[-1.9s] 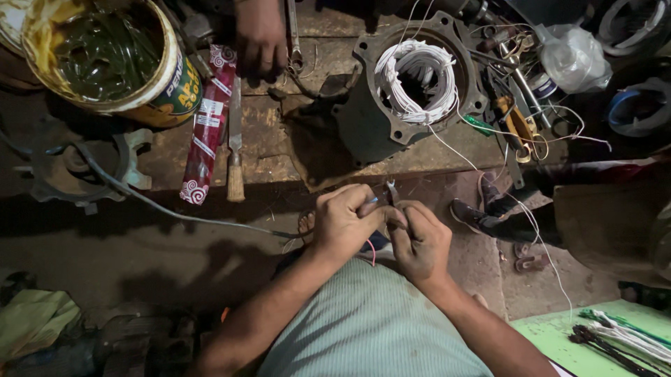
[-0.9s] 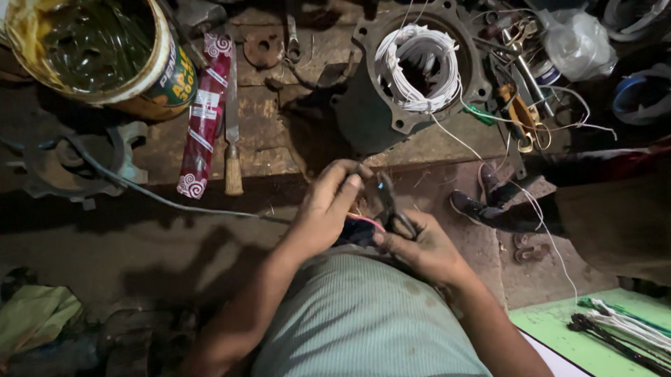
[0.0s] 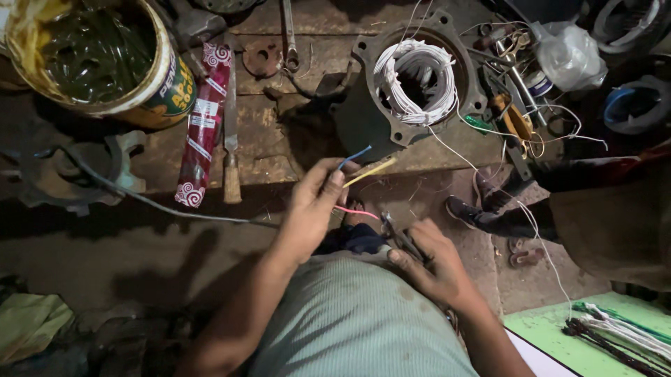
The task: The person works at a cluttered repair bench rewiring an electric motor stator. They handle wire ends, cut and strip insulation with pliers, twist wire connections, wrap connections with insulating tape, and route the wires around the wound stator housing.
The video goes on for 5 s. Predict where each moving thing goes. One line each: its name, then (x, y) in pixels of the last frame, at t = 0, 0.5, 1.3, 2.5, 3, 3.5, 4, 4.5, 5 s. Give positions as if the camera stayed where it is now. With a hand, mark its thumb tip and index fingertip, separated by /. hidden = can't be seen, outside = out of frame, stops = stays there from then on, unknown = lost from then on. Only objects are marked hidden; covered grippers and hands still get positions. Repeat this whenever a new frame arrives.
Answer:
grey cable with red, yellow and blue cores: (204, 218) (213, 223) (224, 228) (215, 227) (216, 223) (208, 230) (211, 226) (199, 233) (204, 224)
small metal cutting pliers: (401, 237) (397, 213) (398, 214) (384, 217) (387, 218) (386, 218) (386, 222) (412, 212) (410, 220)
left hand: (344, 175)/(358, 173) (363, 203)/(367, 195) (378, 206)/(377, 198) (363, 201)/(359, 197) (372, 204)/(364, 197) (378, 219)/(357, 210) (392, 231)/(356, 222) (372, 190)/(346, 200) (367, 205)/(368, 196)
right hand: (391, 256)/(410, 253) (388, 228)/(396, 228) (396, 229)/(401, 223) (384, 236)/(381, 219) (381, 230)/(380, 207) (386, 246)/(374, 209) (384, 250)/(374, 214) (392, 223)/(393, 203) (382, 232)/(379, 218)

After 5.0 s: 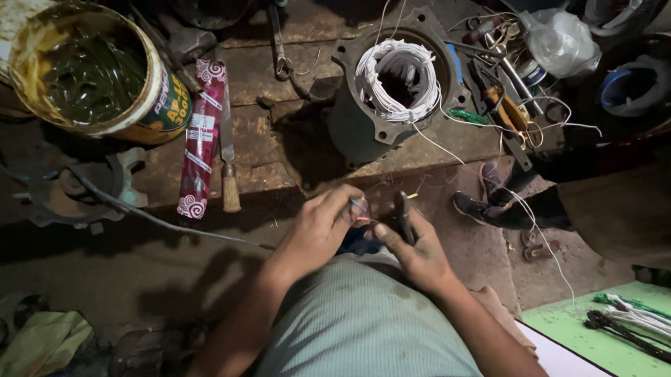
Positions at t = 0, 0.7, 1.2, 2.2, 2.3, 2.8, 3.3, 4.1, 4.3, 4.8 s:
small metal cutting pliers: (405, 217) (435, 205) (417, 201) (377, 215) (379, 215) (379, 212) (377, 209) (380, 213) (373, 215) (368, 213)
left hand: (359, 205)/(359, 196) (361, 215)/(358, 210) (345, 202)/(344, 193) (348, 191)/(348, 184) (352, 195)/(352, 188) (356, 196)/(355, 193) (353, 200)/(348, 196) (344, 195)/(338, 184) (348, 196)/(343, 188) (352, 199)/(344, 192)
right hand: (378, 231)/(374, 217) (405, 219)/(401, 210) (398, 221)/(395, 204) (378, 235)/(372, 205) (375, 232)/(372, 201) (373, 226)/(373, 197) (378, 221)/(375, 203) (377, 229)/(373, 204) (370, 232)/(365, 198) (367, 232)/(366, 199)

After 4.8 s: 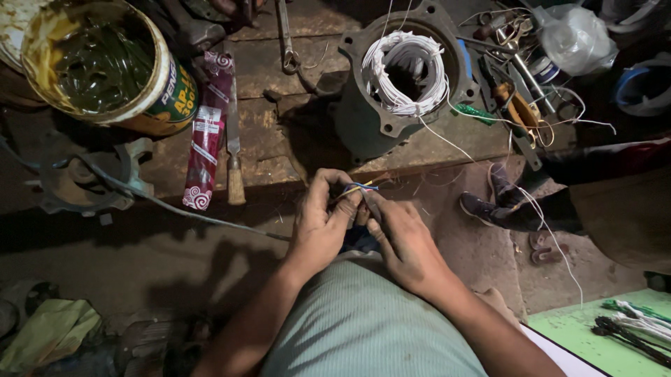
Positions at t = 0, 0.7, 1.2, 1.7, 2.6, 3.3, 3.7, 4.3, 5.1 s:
grey cable with red, yellow and blue cores: (212, 221) (215, 219) (231, 202) (249, 172) (272, 159) (332, 198) (324, 147) hidden hidden
small metal cutting pliers: (372, 207) (387, 210) (383, 202) (402, 195) (415, 179) (429, 185) (465, 137) (457, 108) (453, 97)
left hand: (357, 192)/(349, 186) (378, 209)/(367, 182) (366, 204)/(357, 197) (380, 191)/(377, 182) (403, 175)/(393, 162) (357, 176)/(342, 188) (329, 155)/(316, 140) (376, 32)/(353, 19) outside
right hand: (371, 227)/(371, 193) (383, 225)/(381, 196) (380, 225)/(377, 193) (383, 218)/(380, 184) (411, 190)/(395, 169) (426, 210)/(417, 189) (470, 156)/(455, 131) (483, 114)/(471, 94) outside

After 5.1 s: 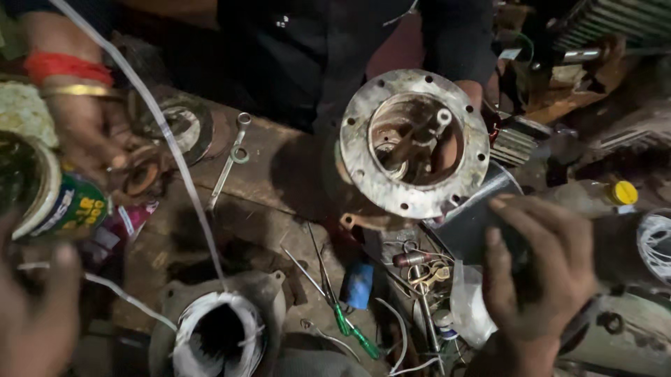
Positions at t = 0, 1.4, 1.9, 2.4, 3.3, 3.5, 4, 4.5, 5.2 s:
left hand: (63, 248)/(14, 208) (176, 271)/(158, 259) (162, 195)/(131, 193) (166, 168)/(139, 167) (140, 313)/(119, 289) (155, 318)/(133, 292) (166, 313)/(146, 294) (145, 310)/(110, 288) (168, 307)/(140, 283)
right hand: (498, 223)/(505, 205) (524, 274)/(533, 250) unknown

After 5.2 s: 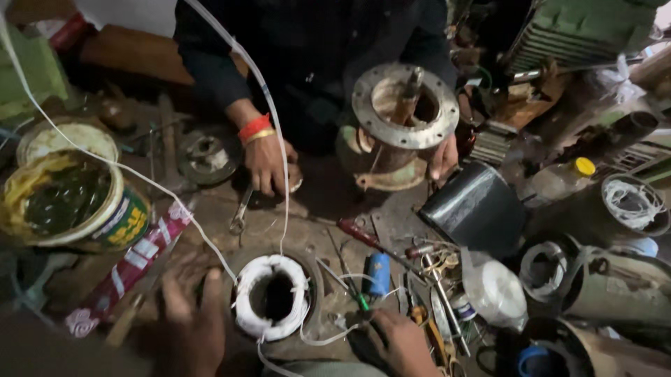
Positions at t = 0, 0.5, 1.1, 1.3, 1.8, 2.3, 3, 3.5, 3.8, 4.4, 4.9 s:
grey cable with red, yellow and blue cores: hidden hidden (54, 321) (54, 321) (54, 321) (54, 321) (54, 321) (54, 321) (54, 321) (114, 341) (127, 350)
left hand: (216, 276)/(192, 257) (231, 272)/(216, 251) (245, 280)/(228, 249) (245, 279)/(235, 250) (232, 294)/(230, 253) (210, 338)/(211, 306) (287, 272)/(288, 262) (152, 329)/(147, 316) (188, 354)/(182, 338) (193, 372)/(187, 352) (220, 364)/(216, 353)
right hand: (371, 333)/(372, 313) (328, 363)/(337, 344) (319, 364)/(338, 350) (326, 367)/(347, 335) (314, 363)/(327, 352) (323, 367)/(334, 348) (320, 368)/(332, 354) outside/(354, 376) outside outside outside

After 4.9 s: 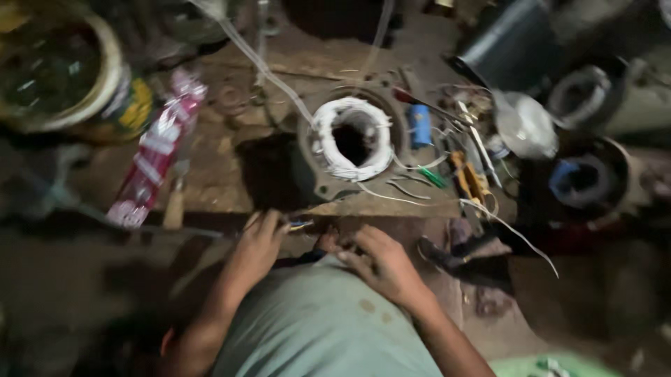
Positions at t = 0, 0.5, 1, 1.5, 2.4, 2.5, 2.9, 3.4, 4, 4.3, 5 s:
grey cable with red, yellow and blue cores: (183, 231) (168, 244) (165, 245) (185, 235) (160, 235) (166, 238) (141, 236) (129, 243) (101, 246) (105, 242) (110, 250)
thin flat metal blade: hidden hidden hidden hidden hidden (465, 144) (416, 221) (285, 262) (287, 244) (293, 249) (314, 234)
left hand: (289, 223)/(282, 216) (309, 260)/(309, 248) (315, 265)/(313, 256) (325, 244)/(328, 246) (295, 233)/(303, 232) (295, 236)/(303, 235) (278, 233)/(293, 231) (275, 252)/(292, 240) (250, 259)/(273, 243) (254, 258)/(277, 248) (250, 260)/(247, 281)
right hand: (340, 257)/(343, 239) (332, 270)/(340, 254) (414, 211)/(421, 213) (441, 149)/(441, 156) (457, 136)/(457, 140) (462, 132)/(472, 128) (406, 246)/(404, 238) (290, 280)/(296, 264) (292, 264)/(298, 260) (301, 250)/(311, 261) (317, 266)/(323, 252)

